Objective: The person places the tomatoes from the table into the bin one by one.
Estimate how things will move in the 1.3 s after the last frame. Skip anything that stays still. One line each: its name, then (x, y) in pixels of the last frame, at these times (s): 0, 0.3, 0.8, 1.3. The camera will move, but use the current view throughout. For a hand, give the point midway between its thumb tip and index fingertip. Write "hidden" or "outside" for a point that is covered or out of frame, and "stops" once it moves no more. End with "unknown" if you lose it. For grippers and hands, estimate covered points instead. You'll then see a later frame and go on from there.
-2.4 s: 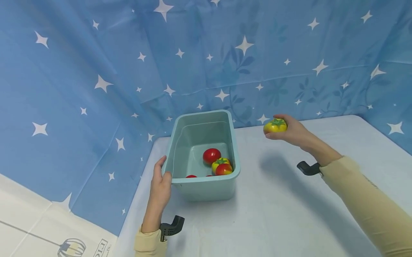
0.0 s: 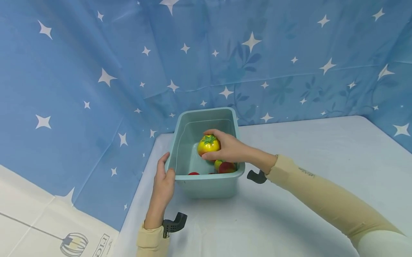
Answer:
right hand: (206, 145) (207, 146) (217, 143) (238, 139)

